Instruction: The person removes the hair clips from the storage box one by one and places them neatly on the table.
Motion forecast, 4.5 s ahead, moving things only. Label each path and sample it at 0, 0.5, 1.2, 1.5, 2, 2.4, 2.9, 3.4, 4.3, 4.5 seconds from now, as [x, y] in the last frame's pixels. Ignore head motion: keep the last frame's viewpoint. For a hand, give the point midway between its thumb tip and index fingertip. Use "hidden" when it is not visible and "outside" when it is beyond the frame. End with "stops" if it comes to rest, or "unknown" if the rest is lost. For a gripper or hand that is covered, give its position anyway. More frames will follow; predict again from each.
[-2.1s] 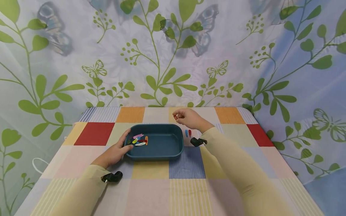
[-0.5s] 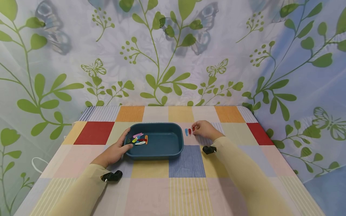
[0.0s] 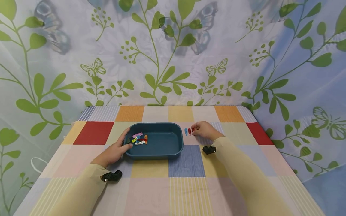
right hand: [195, 131] [195, 132] [195, 132] [195, 132] [195, 133] [195, 133] [195, 133] [191, 123] [151, 135] [150, 138]

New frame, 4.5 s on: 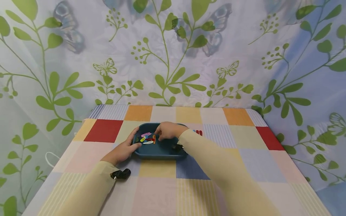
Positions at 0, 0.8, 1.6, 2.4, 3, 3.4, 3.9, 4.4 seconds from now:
orange hair clip: [154, 139] [155, 138] [158, 137] [161, 132] [166, 126] [179, 117] [200, 117] [206, 126]
right hand: [159, 138] [157, 141] [161, 140] [163, 133] [168, 126] [179, 119] [200, 118] [208, 128]

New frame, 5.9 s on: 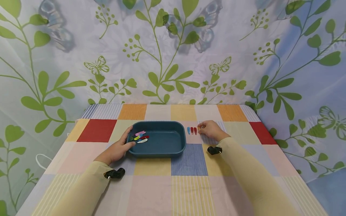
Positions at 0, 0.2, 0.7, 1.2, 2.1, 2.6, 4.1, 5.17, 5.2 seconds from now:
right hand: [201, 130] [201, 130] [201, 130] [201, 131] [201, 131] [201, 130] [156, 123] [145, 137] [145, 137]

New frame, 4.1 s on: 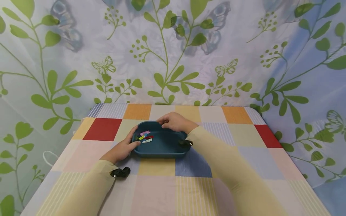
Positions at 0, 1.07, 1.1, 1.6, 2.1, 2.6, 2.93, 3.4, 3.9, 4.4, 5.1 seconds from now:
dark red hair clip: [149, 137] [148, 137] [148, 137] [147, 137] [147, 137] [147, 137] [148, 136] [155, 129] [162, 124] [182, 113] [203, 119]
right hand: [161, 124] [150, 137] [150, 138] [149, 140] [149, 140] [149, 139] [152, 136] [158, 130] [164, 123] [183, 114] [204, 120]

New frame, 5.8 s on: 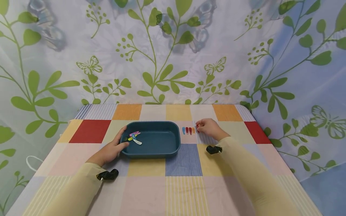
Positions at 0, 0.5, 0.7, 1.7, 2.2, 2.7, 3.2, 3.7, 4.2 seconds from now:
right hand: [199, 128] [199, 129] [199, 130] [199, 131] [198, 121] [167, 115] [145, 124] [136, 132] [136, 141]

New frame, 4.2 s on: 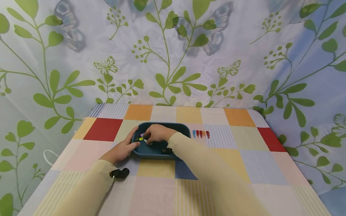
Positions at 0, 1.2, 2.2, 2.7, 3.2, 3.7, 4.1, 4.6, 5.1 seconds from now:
white hair clip: [147, 142] [146, 140] [145, 136] [146, 134] [149, 128] [159, 121] [179, 115] [202, 117] [210, 119]
right hand: [147, 141] [147, 141] [146, 138] [147, 137] [150, 129] [159, 122] [179, 115] [203, 117] [211, 120]

